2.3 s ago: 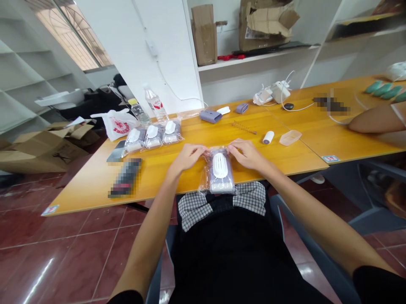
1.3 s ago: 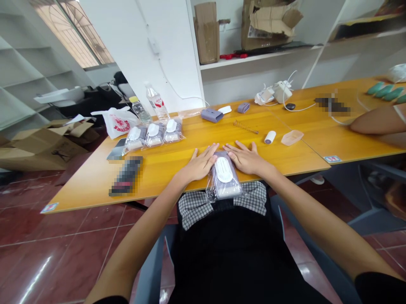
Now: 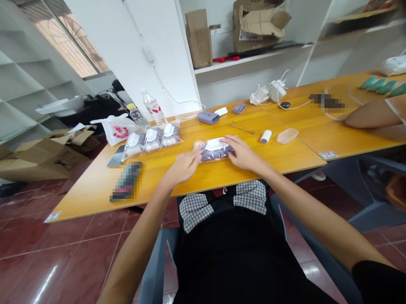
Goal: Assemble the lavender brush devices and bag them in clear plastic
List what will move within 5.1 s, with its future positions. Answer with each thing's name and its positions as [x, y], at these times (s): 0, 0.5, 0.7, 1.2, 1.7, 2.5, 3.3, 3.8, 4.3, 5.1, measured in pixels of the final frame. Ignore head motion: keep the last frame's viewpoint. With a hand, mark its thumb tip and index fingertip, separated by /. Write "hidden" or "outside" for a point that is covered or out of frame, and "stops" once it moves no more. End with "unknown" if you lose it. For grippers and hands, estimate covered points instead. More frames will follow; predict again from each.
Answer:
left hand: [201, 156]/[206, 151] [200, 160]/[204, 151] [195, 155]/[200, 150] [201, 161]/[199, 146] [177, 151]/[174, 139] [185, 161]/[185, 153] [182, 158]/[173, 150] [170, 160]/[163, 149] [171, 154]/[167, 158] [209, 162]/[208, 139]
right hand: [230, 153]/[219, 140] [229, 157]/[228, 134] [227, 158]/[226, 136] [229, 155]/[233, 140] [231, 153]/[233, 142] [231, 153]/[233, 142] [230, 154]/[231, 141] [228, 157]/[225, 136] [227, 158]/[223, 139] [226, 159]/[222, 140]

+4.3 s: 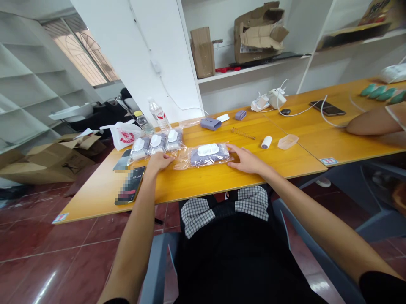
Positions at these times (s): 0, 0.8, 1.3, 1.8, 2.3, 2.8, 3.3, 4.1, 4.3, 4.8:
lavender brush device in clear bag: [209, 155] [212, 153] [207, 145] [197, 139] [209, 150] [194, 136] [185, 128] [189, 129] stops
lavender housing with keyhole slots: [211, 124] [211, 124] [211, 124] [211, 124] [211, 124] [211, 124] [211, 124] [215, 132] [217, 141] [212, 147]
left hand: [174, 159]/[170, 163] [211, 167]/[209, 144] [206, 149]/[208, 139] [201, 149]/[194, 149] [209, 167]/[213, 157] [195, 147]/[199, 142] [198, 139]/[198, 132] [218, 142]/[222, 132] [220, 149]/[224, 140] [213, 155]/[213, 145]
right hand: [228, 163]/[224, 144] [227, 164]/[223, 146] [225, 165]/[219, 146] [225, 165]/[220, 149] [225, 166]/[220, 155] [224, 166]/[220, 160] [224, 166]/[221, 160] [224, 165]/[221, 161] [223, 165]/[221, 161] [228, 158]/[226, 157]

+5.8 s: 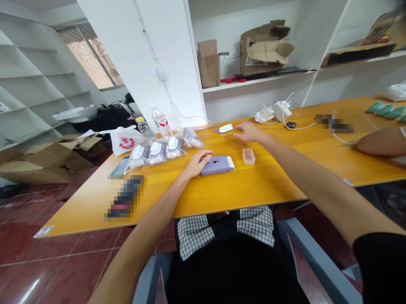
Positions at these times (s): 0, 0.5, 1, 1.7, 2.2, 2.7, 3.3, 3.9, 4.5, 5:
lavender housing with keyhole slots: [215, 165] [215, 165] [218, 164] [218, 165] [217, 164] [217, 164] [217, 165] [206, 174] [210, 180] [207, 174]
white cylindrical roller: [230, 162] [230, 162] [230, 162] [230, 162] [230, 162] [230, 162] [241, 164] [240, 164] [235, 167] [228, 170]
small lavender block insert: [245, 125] [245, 125] [242, 130] [236, 140] stops
small flat lavender tab: [216, 131] [219, 139] [224, 148] stops
left hand: [211, 156]/[213, 155] [213, 161]/[215, 158] [216, 160]/[218, 157] [211, 163]/[212, 157] [186, 173]/[189, 167] [199, 189]/[201, 179] [209, 176]/[211, 160] [203, 188]/[200, 167] [202, 195]/[204, 172] [201, 189]/[201, 166]

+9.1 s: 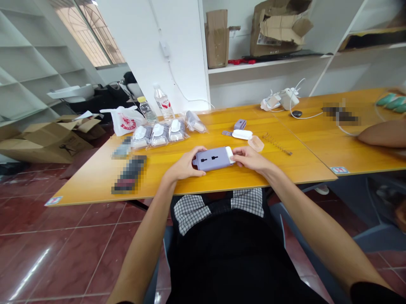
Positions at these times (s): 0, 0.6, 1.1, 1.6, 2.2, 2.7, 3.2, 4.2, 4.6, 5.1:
right hand: [230, 159]/[232, 161] [228, 160]/[230, 161] [228, 159]/[229, 161] [230, 170]/[224, 145] [229, 172]/[224, 148] [228, 172]/[224, 149] [229, 172]/[223, 149] [229, 163]/[224, 150] stops

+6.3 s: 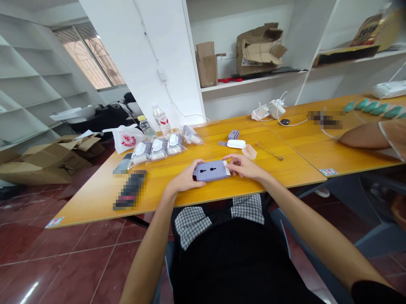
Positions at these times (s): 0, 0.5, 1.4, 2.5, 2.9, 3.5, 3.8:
right hand: [225, 167]/[222, 162] [225, 168]/[222, 162] [232, 170]/[224, 157] [234, 171]/[223, 157] [226, 166]/[222, 160] stops

